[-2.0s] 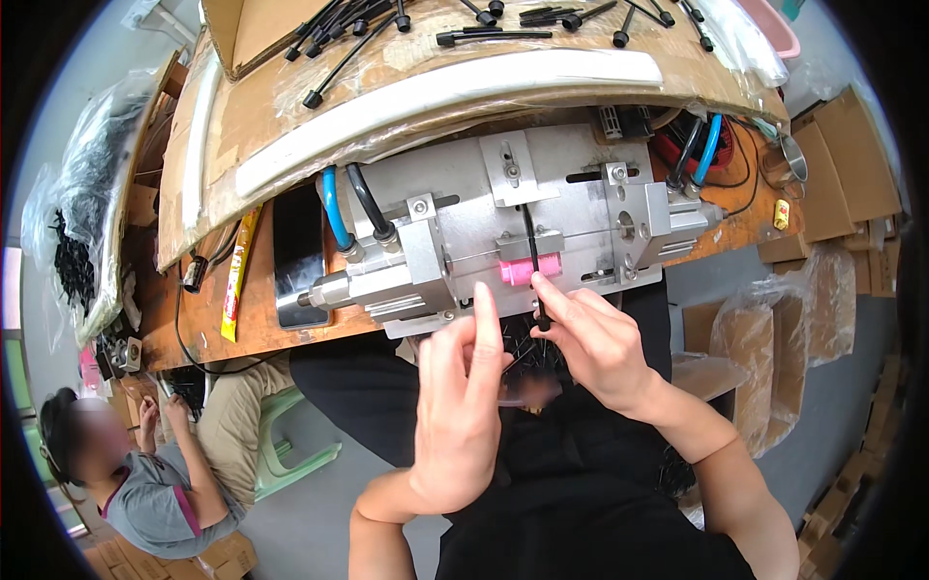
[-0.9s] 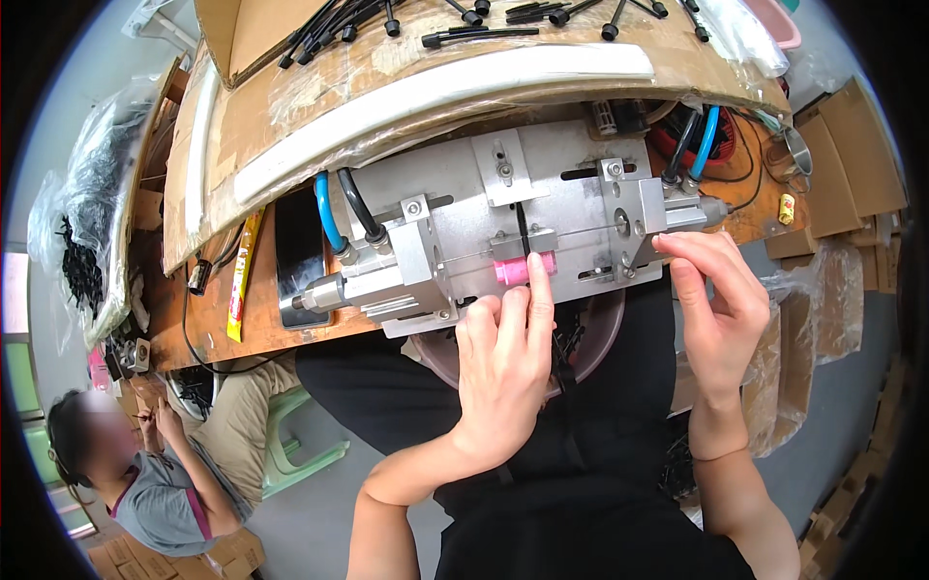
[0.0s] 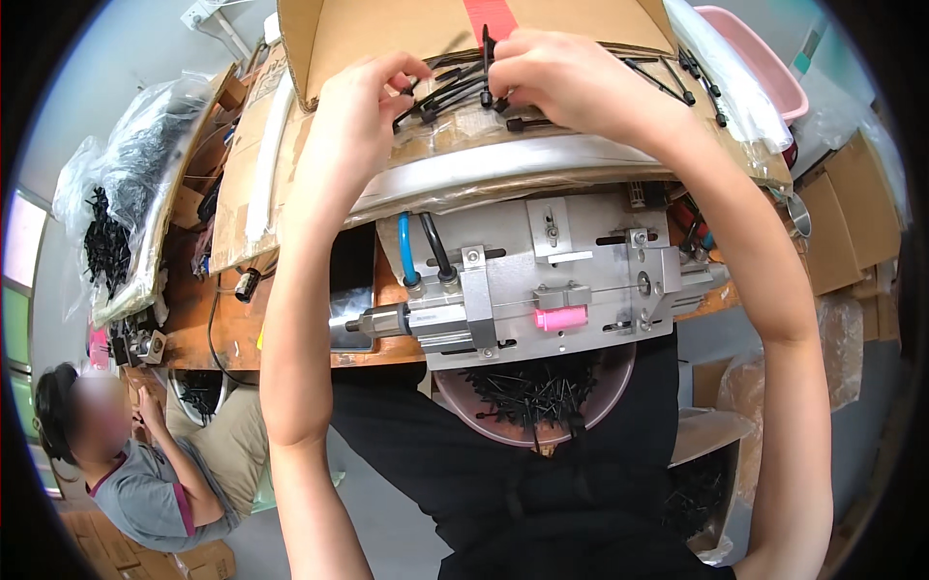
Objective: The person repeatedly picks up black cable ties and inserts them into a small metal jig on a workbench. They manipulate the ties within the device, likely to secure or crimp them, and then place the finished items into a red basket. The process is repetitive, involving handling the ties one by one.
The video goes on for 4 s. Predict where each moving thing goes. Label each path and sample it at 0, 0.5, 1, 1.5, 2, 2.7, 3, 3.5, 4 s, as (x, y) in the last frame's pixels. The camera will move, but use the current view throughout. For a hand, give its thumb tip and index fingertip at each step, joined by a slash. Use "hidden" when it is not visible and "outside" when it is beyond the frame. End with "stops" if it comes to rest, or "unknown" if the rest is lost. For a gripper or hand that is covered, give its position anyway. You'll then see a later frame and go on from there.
black plastic rod with knob: (412, 84) (531, 277) (552, 293) hidden hidden hidden hidden hidden hidden
black plastic rod with knob: (486, 65) (570, 100) (687, 178) (564, 298) hidden hidden hidden hidden hidden
black plastic rod with knob: hidden (426, 112) (426, 112) (426, 112) (406, 92) (568, 286) (553, 289) (551, 330) hidden
black plastic rod with knob: hidden hidden hidden hidden hidden hidden (726, 157) (559, 294) hidden
black plastic rod with knob: hidden hidden hidden hidden hidden (476, 94) (476, 94) (476, 94) (481, 69)
left hand: (406, 98)/(418, 74) (517, 368)/(532, 304) (551, 378)/(564, 313) (525, 399)/(524, 331) (369, 128)/(374, 110) (554, 374)/(568, 316) (554, 370)/(567, 311) (516, 376)/(516, 311) (412, 118)/(428, 89)
right hand: (511, 88)/(507, 85) (708, 13)/(671, 5) (694, 282)/(702, 240) (577, 371)/(568, 321) (457, 48)/(452, 41) outside (711, 246)/(708, 201) (569, 372)/(563, 319) (511, 93)/(512, 81)

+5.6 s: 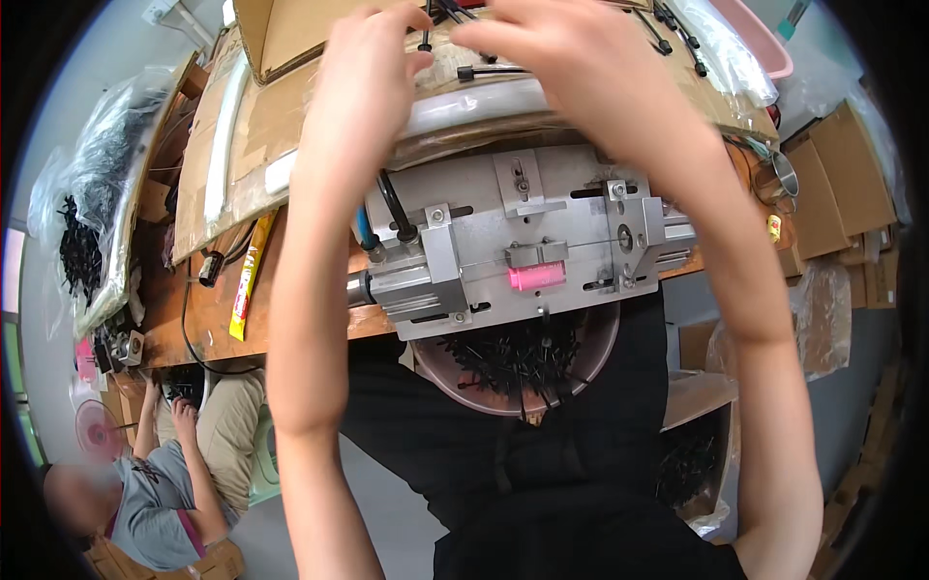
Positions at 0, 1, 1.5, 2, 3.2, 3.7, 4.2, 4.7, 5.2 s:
black plastic rod with knob: (427, 32) (546, 241) (536, 368) hidden hidden hidden hidden hidden hidden
black plastic rod with knob: (462, 12) (522, 190) (539, 258) hidden hidden hidden hidden hidden hidden
black plastic rod with knob: hidden hidden hidden (511, 31) (532, 251) (533, 242) hidden hidden hidden
black plastic rod with knob: hidden hidden hidden hidden hidden hidden (675, 61) (675, 61) (552, 55)
left hand: (411, 58)/(414, 23) (529, 336)/(542, 265) (506, 350)/(510, 269) (507, 26)/(478, 25) (537, 344)/(537, 276) (545, 336)/(550, 260) (690, 37)/(679, 7) (610, 63)/(625, 54) (383, 23)/outside
right hand: (512, 79)/(478, 52) (639, 9)/(614, 1) (549, 336)/(547, 280) (585, 295)/(595, 243) (703, 128)/(692, 105) (722, 191)/(722, 170) (716, 263)/(723, 243) (720, 162)/(726, 146) (558, 55)/(550, 46)

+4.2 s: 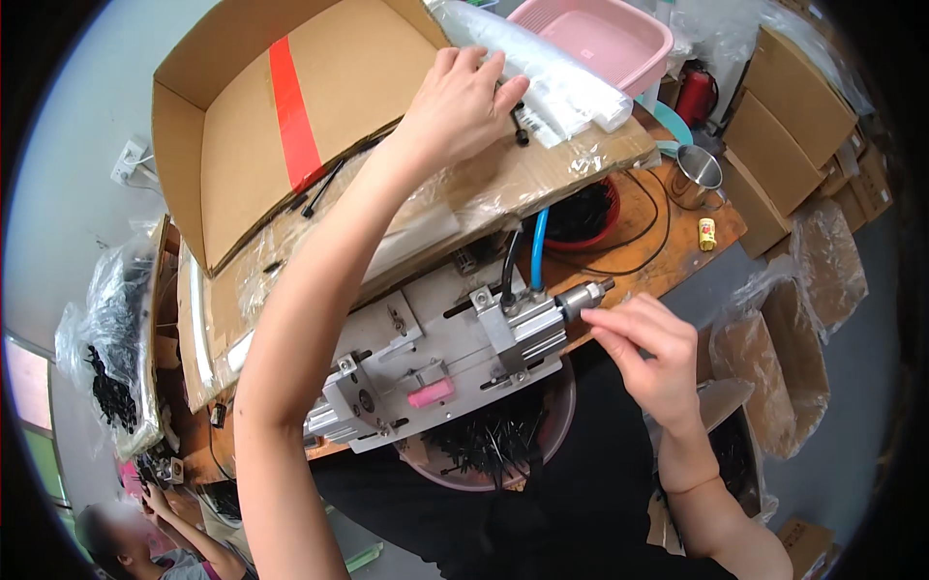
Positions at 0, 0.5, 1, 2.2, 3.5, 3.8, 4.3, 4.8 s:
black plastic rod with knob: (518, 125) (518, 125) (388, 197) (366, 222) stops
black plastic rod with knob: hidden hidden hidden (290, 265) (396, 362) (409, 370) (429, 422) (425, 371)
small black brush tip: hidden hidden hidden hidden (404, 317) (408, 330) (439, 384) (426, 345)
left hand: (518, 93)/(504, 60) (445, 173)/(459, 152) (257, 231)/(268, 203) (299, 279)/(299, 269) (421, 416)/(404, 377) (421, 421)/(417, 388) (482, 487)/(458, 437) (465, 431)/(441, 389)
right hand: (598, 331)/(595, 312) (569, 228)/(566, 210) (388, 199)/(381, 192) (304, 218)/(305, 218) (404, 312)/(400, 302) (410, 326)/(403, 320) (440, 387)/(441, 383) (463, 343)/(455, 332)

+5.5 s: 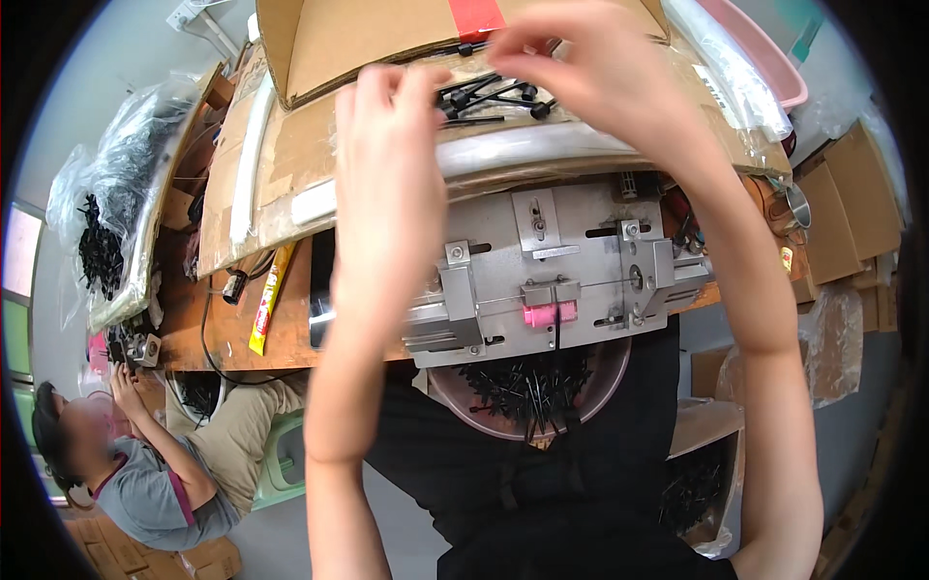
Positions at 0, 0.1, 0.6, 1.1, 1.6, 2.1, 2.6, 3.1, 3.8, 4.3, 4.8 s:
black plastic rod with knob: hidden (441, 83) (354, 138) (355, 136) (375, 190) (568, 295) (596, 358) (545, 288) hidden hidden hidden
small black brush tip: hidden hidden hidden hidden hidden (589, 257) (628, 296) (542, 261) hidden hidden hidden
black plastic rod with knob: (467, 120) (467, 120) (467, 120) (467, 120) (467, 120) (467, 120) (467, 120) (467, 120) (464, 123) (493, 243) (554, 285)
small black brush tip: hidden hidden hidden hidden hidden hidden hidden hidden hidden (520, 173) (572, 237)
left hand: (431, 141)/(449, 94) (398, 92)/(412, 67) (325, 175)/(332, 141) (332, 176)/(336, 142) (400, 262)/(364, 191) (542, 368)/(560, 326) (561, 441)/(583, 379) (557, 363)/(556, 303) (406, 133)/(417, 123) (478, 332)/(490, 257) (527, 372)/(552, 314)
right hand: (510, 61)/(506, 54) (456, 36)/(453, 36) (460, 46)/(460, 44) (459, 46)/(461, 43) (457, 51)/(454, 48) (589, 223)/(576, 238) (606, 309)/(602, 310) (653, 274)/(633, 269) (412, 74)/(408, 69) (524, 135)/(506, 129) (567, 219)/(559, 216)

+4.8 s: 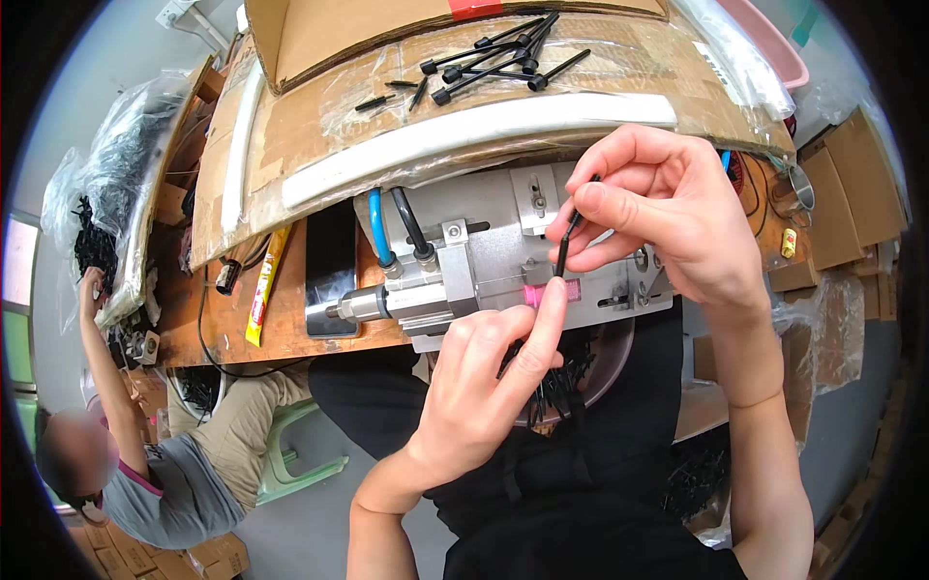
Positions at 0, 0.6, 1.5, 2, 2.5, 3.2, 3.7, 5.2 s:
small black brush tip: (581, 207) (551, 236) hidden hidden hidden hidden hidden hidden
black plastic rod with knob: (476, 77) (476, 77) (465, 86) (454, 105) (448, 173) (593, 283) (590, 417) hidden
small black brush tip: hidden hidden hidden hidden (463, 10) (616, 256) (624, 370) hidden
black plastic rod with knob: hidden hidden hidden hidden (481, 61) (481, 61) (481, 61) (425, 67)
left hand: (534, 351)/(560, 289) (552, 347)/(556, 288) (427, 109)/(431, 103) (399, 149)/(408, 130) (454, 271)/(449, 175) (556, 367)/(581, 307) (586, 474)/(591, 381) (394, 95)/(406, 61)
right hand: (575, 188)/(566, 187) (670, 197)/(639, 193) (419, 74)/(402, 78) (394, 96)/(390, 80) (473, 24)/(467, 16) (633, 248)/(621, 238) (636, 336)/(614, 327) outside

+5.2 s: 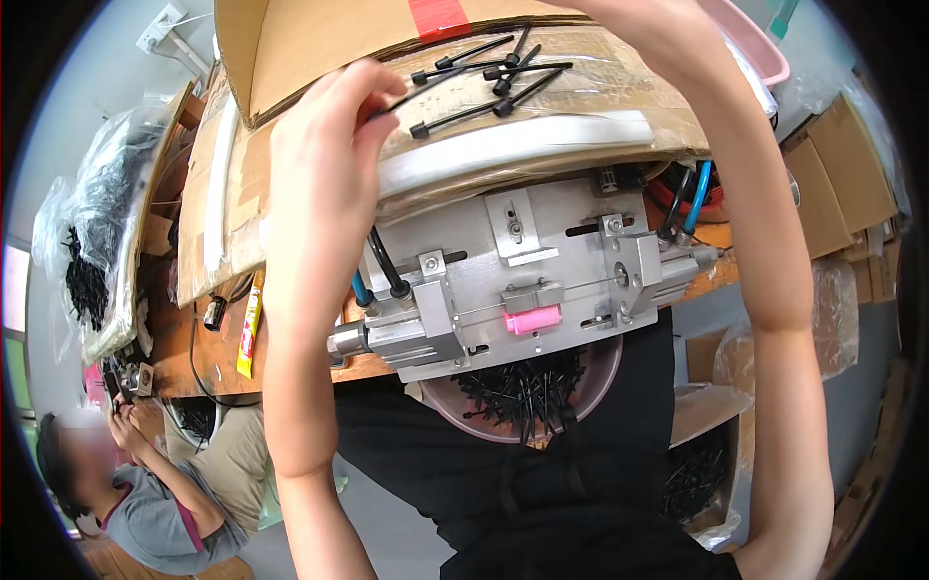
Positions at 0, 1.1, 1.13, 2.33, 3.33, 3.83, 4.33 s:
black plastic rod with knob: (414, 93) (535, 300) (535, 297) (542, 281) hidden hidden hidden
black plastic rod with knob: (454, 117) (454, 117) (454, 117) (454, 117) (425, 137) (411, 145) (418, 144)
left hand: (384, 119)/(395, 84) (552, 391)/(545, 329) (553, 384)/(546, 322) (560, 367)/(553, 301) (383, 198)/(404, 173) (383, 199)/(397, 185) (391, 204)/(399, 189)
right hand: outside (606, 268)/(589, 264) (619, 260)/(599, 261) (653, 129)/(639, 127) (549, 38)/(553, 33) (552, 32)/(552, 33) (568, 39)/(560, 38)

